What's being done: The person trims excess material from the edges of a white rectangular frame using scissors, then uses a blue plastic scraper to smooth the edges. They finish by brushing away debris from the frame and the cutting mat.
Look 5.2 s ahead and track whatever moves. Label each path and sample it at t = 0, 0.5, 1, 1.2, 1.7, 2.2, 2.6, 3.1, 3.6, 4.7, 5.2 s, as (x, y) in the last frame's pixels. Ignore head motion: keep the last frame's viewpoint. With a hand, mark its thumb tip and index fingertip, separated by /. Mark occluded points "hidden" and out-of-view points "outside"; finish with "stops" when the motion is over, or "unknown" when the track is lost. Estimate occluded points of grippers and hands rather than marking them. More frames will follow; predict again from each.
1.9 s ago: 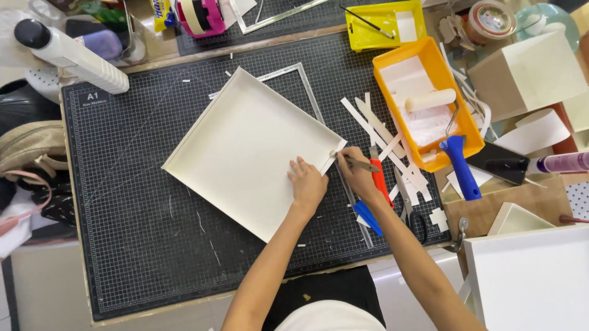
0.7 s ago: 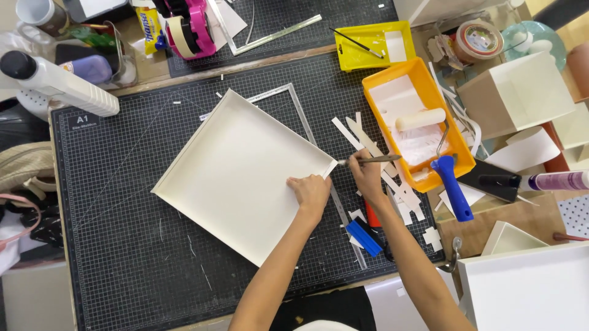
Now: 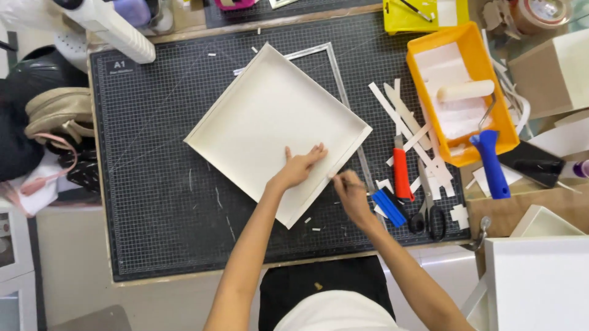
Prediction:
shallow white square box lid: (278, 135) (279, 140) (276, 138) (277, 139) (265, 145) (261, 131) (257, 133) (256, 137) (257, 133) (245, 152) (245, 155)
slim metal spatula: (352, 185) (342, 214) (449, 156) (467, 149) stops
cream bone folder: (405, 112) (405, 112) (405, 112) (405, 112) (395, 102) (336, 163) (275, 219) (278, 202) (355, 128) (375, 164) (375, 164)
left hand: (312, 167)/(328, 150) (309, 174)/(328, 156) (339, 181)/(329, 155) (326, 181)/(329, 159) (304, 194)/(308, 177) (313, 182)/(305, 163) (248, 150)/(266, 158) (246, 152)/(265, 159) (298, 197)/(277, 159) (269, 209)/(280, 191) (311, 192)/(316, 189)
right hand: (336, 177)/(338, 182) (314, 207)/(316, 209) (442, 154)/(441, 149) (471, 140)/(463, 131) (399, 118)/(409, 109) (343, 169)/(339, 157) (283, 223)/(275, 212) (277, 219)/(272, 210) (359, 140)/(357, 124) (323, 194)/(314, 187) (320, 186)/(320, 192)

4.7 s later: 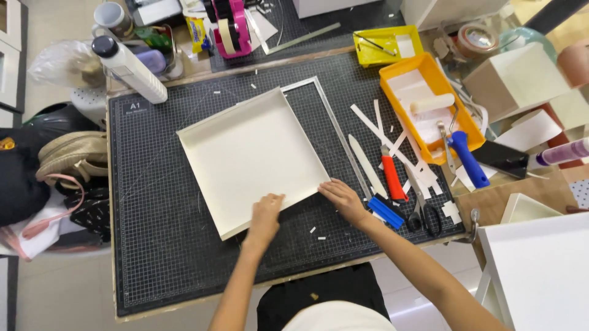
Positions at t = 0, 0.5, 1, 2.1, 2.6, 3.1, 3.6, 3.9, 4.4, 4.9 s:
shallow white square box lid: (252, 162) (252, 166) (249, 161) (254, 166) (268, 146) (271, 147) (281, 148) stops
cream bone folder: (367, 165) (367, 165) (367, 165) (367, 165) (367, 165) (367, 165) (369, 157) (346, 146) (310, 197) (350, 138)
left hand: (277, 214)/(286, 197) (314, 196)/(318, 193) (301, 204)/(304, 199) (251, 228)/(260, 218) (269, 219)/(273, 216) (257, 219)/(258, 222) (302, 227)/(296, 226) (286, 200)/(274, 184) (283, 198)/(268, 181) (278, 200)/(266, 180)
right hand: (326, 193)/(317, 188) (322, 188)/(323, 193) (324, 186)/(324, 191) (279, 212)/(278, 213) (280, 211)/(281, 212) (283, 207)/(280, 206) (366, 174)/(377, 160) (348, 165)/(348, 150) (310, 220)/(310, 202) (358, 155)/(354, 136)

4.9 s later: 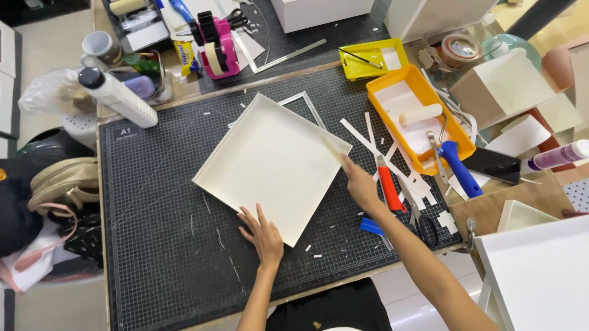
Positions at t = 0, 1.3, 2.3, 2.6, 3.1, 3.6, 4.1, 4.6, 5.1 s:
shallow white square box lid: (272, 168) (273, 166) (271, 166) (271, 172) (274, 172) (272, 164) (240, 152) (274, 150) (273, 147)
cream bone folder: (339, 156) (356, 144) (357, 151) (339, 184) (296, 258) (316, 250) (337, 217) (317, 185) (294, 228)
left hand: (269, 223)/(256, 204) (271, 221)/(258, 201) (271, 223)/(257, 204) (275, 221)/(256, 204) (259, 226)/(244, 210) (240, 207)/(215, 204) (216, 209)/(182, 206) (230, 215)/(212, 208) (226, 216)/(216, 206)
right hand: (348, 173)/(343, 154) (364, 147)/(356, 144) (358, 158)/(358, 149) (343, 193)/(337, 182) (315, 259)/(306, 257) (328, 262)/(323, 245) (343, 233)/(337, 214) (314, 186)/(310, 177) (295, 222)/(286, 214)

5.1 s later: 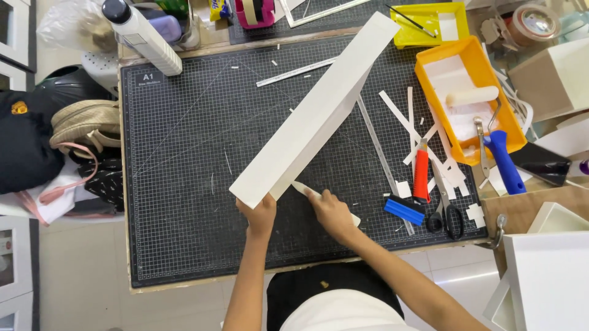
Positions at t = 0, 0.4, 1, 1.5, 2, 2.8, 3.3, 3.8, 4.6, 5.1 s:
shallow white square box lid: (315, 110) (317, 114) (318, 112) (317, 117) (316, 118) (318, 121) (316, 123) (317, 125) (324, 109) (324, 110)
cream bone folder: (318, 199) (331, 185) (334, 177) (341, 174) (335, 179) (367, 139) (361, 143) (362, 135) (325, 189) (322, 194)
left hand: (256, 179)/(248, 167) (257, 179)/(251, 170) (257, 180)/(251, 171) (259, 183)/(252, 171) (258, 185)/(257, 176) (258, 183)/(260, 174) (260, 180)/(265, 173) (263, 185)/(261, 181) (268, 188)/(253, 173) (265, 185)/(253, 177)
right hand: (320, 194)/(311, 184) (325, 184)/(317, 173) (326, 180)/(318, 168) (334, 169)/(328, 160) (329, 171)/(322, 162) (352, 137)/(347, 129) (352, 135)/(349, 128) (355, 127)/(353, 121) (314, 192)/(307, 182) (308, 199)/(301, 190)

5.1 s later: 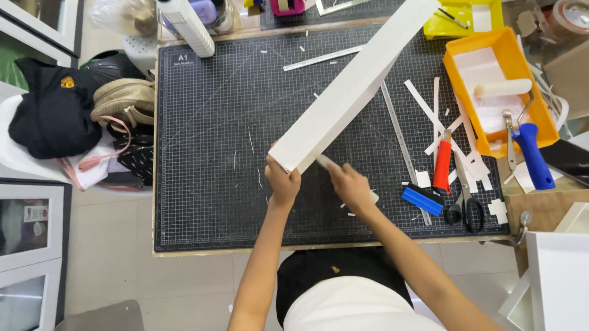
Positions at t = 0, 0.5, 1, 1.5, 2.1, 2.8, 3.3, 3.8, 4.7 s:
shallow white square box lid: (352, 86) (350, 87) (351, 87) (348, 91) (337, 96) (338, 100) stops
cream bone folder: (342, 176) (325, 191) (330, 185) (326, 192) (340, 180) (379, 137) (388, 116) (390, 109) (393, 115)
right hand: (328, 179)/(322, 170) (316, 186)/(309, 180) (319, 187)/(312, 178) (318, 198)/(308, 187) (329, 185)/(325, 175) (367, 127)/(366, 120) (379, 110)/(377, 103) (383, 104)/(380, 99) (389, 113)/(388, 110)

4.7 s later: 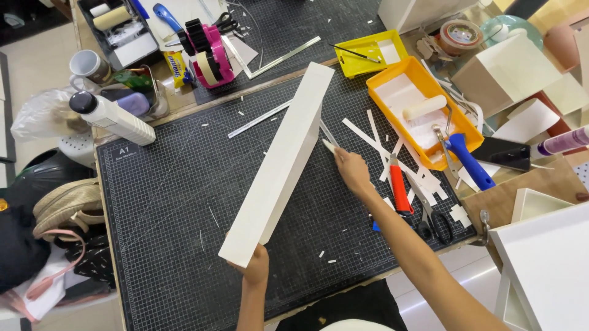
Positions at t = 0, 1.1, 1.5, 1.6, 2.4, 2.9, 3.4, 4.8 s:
shallow white square box lid: (279, 165) (281, 167) (282, 162) (284, 166) (287, 157) (282, 162) (284, 161) (268, 201)
cream bone folder: (339, 155) (333, 153) (330, 171) (334, 159) (316, 208) (299, 246) (295, 246) (391, 191)
left hand: (253, 231)/(236, 223) (253, 232)/(237, 224) (254, 236)/(237, 226) (252, 235)/(236, 226) (243, 239)/(243, 224) (240, 236)/(233, 225) (239, 235)/(224, 224) (328, 161)/(335, 166)
right hand: (334, 156)/(333, 152) (325, 151)/(323, 147) (318, 167)/(314, 163) (322, 153)/(320, 148) (304, 211)/(298, 203) (292, 246)/(283, 239) (288, 251)/(278, 245) (390, 208)/(388, 193)

